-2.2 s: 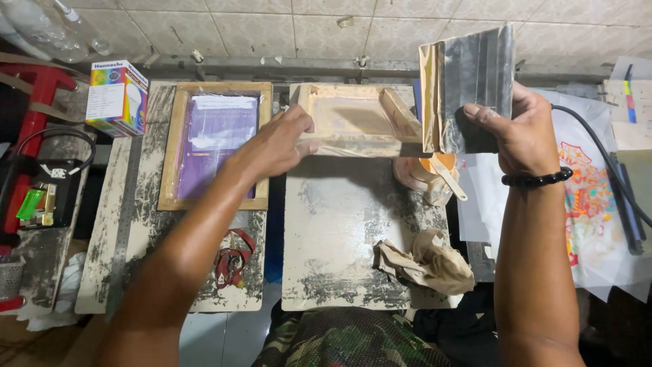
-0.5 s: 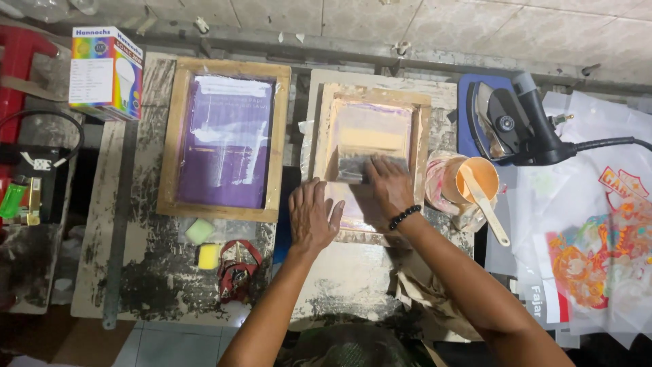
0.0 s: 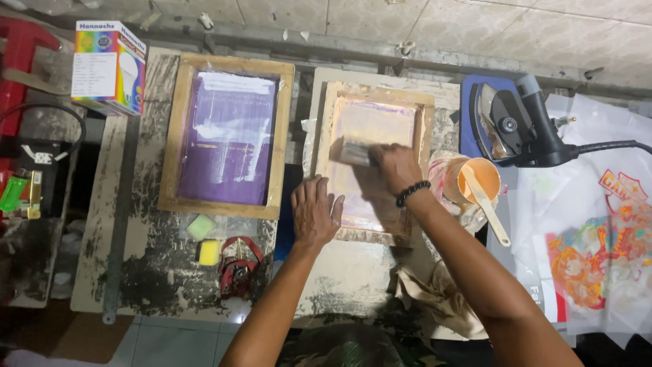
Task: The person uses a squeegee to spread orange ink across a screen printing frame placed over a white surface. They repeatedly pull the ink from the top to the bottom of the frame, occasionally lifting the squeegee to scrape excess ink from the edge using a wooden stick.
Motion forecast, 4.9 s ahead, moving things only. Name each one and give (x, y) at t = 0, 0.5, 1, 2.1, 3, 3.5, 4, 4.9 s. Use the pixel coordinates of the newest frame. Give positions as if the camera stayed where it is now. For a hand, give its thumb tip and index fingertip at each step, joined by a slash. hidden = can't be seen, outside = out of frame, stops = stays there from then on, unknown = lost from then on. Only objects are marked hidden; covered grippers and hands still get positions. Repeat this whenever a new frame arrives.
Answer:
metal-handled squeegee: (365, 154) (370, 157) (367, 142) (365, 139) (368, 134) (361, 192) (367, 178) (368, 139)
left hand: (343, 200)/(326, 183) (343, 201)/(326, 184) (341, 202)/(326, 184) (335, 203)/(327, 182) (333, 206)/(326, 184) stops
right hand: (377, 162)/(374, 163) (373, 164)/(368, 159) (381, 145)/(377, 144) (381, 145)/(378, 142) (386, 147)/(380, 140) (380, 197)/(380, 195) (384, 180)/(379, 177) (383, 151)/(379, 150)

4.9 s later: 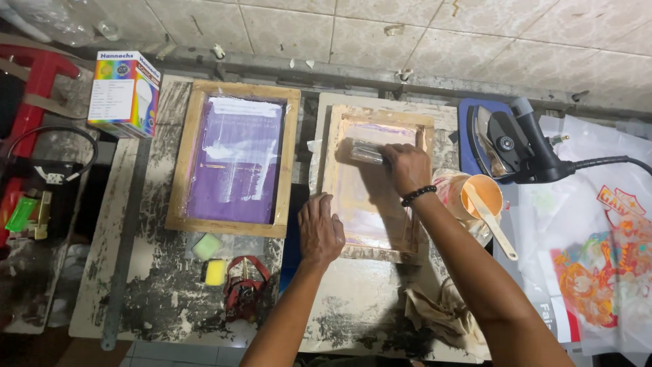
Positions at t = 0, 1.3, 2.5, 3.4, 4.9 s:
metal-handled squeegee: (372, 154) (371, 176) (375, 173) (367, 199) (372, 177)
right hand: (387, 165)/(383, 165) (377, 184)/(371, 183) (378, 178)/(374, 177) (387, 200)/(387, 200) (377, 181)/(373, 178)

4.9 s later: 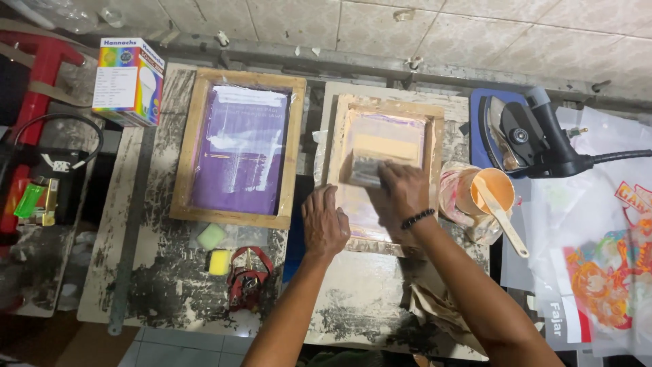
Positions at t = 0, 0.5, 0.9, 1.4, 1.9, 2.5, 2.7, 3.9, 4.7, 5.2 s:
metal-handled squeegee: (379, 169) (379, 143) (374, 172) (379, 166) (369, 202) (376, 199) (382, 138) (385, 142) (382, 154) (382, 129)
right hand: (384, 174)/(380, 171) (398, 150)/(395, 150) (396, 179)/(392, 176) (402, 175)/(396, 172) (385, 199)/(384, 205) (388, 195)/(384, 196) (402, 149)/(398, 146) (406, 147)/(399, 149) (388, 160)/(382, 160) (404, 135)/(400, 137)

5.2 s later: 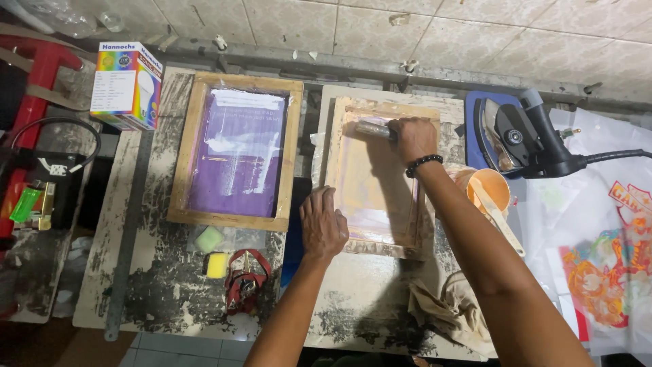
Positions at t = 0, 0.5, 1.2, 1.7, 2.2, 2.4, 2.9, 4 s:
metal-handled squeegee: (378, 131) (369, 207) (379, 129) (367, 197) (385, 138) (375, 127) (361, 194) (374, 156)
right hand: (399, 137)/(395, 139) (388, 204)/(385, 206) (400, 137)/(395, 140) (383, 200)/(381, 201) (400, 152)/(402, 147) (397, 135)/(398, 138) (383, 195)/(383, 195) (397, 159)/(398, 160)

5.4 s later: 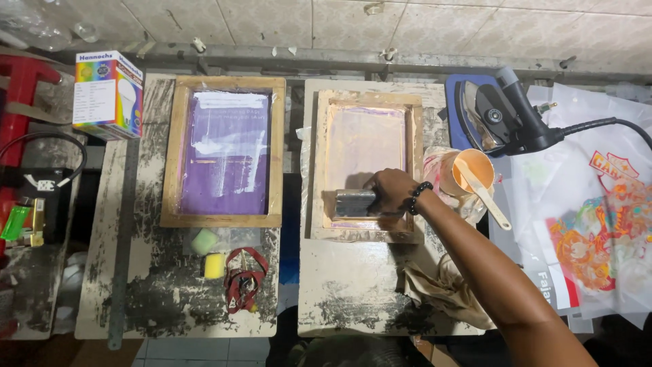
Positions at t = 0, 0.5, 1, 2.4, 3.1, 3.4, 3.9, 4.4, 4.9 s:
metal-handled squeegee: (360, 203) (353, 165) (373, 127) (357, 191) (363, 204) (365, 206) (363, 207) (364, 208) (359, 202)
wooden stick: (483, 194) (483, 194) (483, 194) (478, 187) (461, 169) (451, 172) (446, 172) (444, 179) (440, 204)
right hand: (367, 210)/(366, 198) (363, 178)/(363, 165) (383, 141)/(389, 134) (467, 219)/(488, 197) (495, 196)/(485, 192) (484, 188)/(474, 179) (479, 187)/(470, 179) (477, 194)/(468, 187) (474, 217)/(458, 206)

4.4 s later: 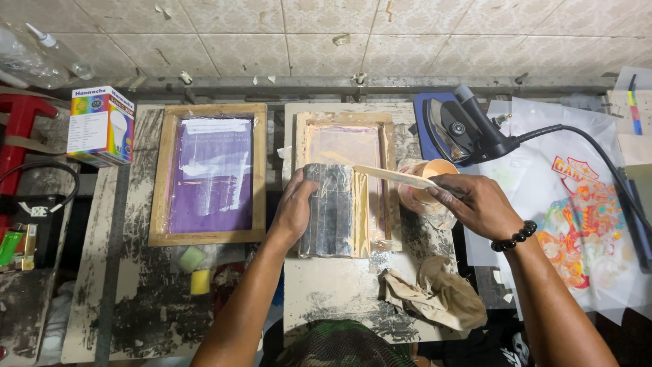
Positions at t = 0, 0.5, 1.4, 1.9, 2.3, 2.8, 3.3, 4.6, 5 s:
metal-handled squeegee: (334, 211) (329, 206) (309, 182) (294, 192) (291, 194) (293, 191) (335, 196) (331, 201) (327, 199)
wooden stick: (399, 178) (395, 199) (387, 241) (359, 172) (347, 171) (351, 202) (405, 173) (393, 186) (393, 214)
left hand: (318, 185)/(309, 171) (311, 181)/(304, 166) (281, 162)/(282, 153) (267, 171)/(253, 160) (264, 173)/(248, 164) (284, 171)/(252, 161) (334, 213)/(320, 212) (324, 211)/(315, 222) (318, 207)/(311, 218)
right hand: (434, 191)/(427, 186) (431, 212)/(419, 204) (426, 246)/(426, 246) (375, 204)/(374, 181) (353, 204)/(353, 187) (373, 228)/(364, 214) (435, 188)/(429, 189) (427, 200)/(420, 194) (433, 228)/(420, 223)

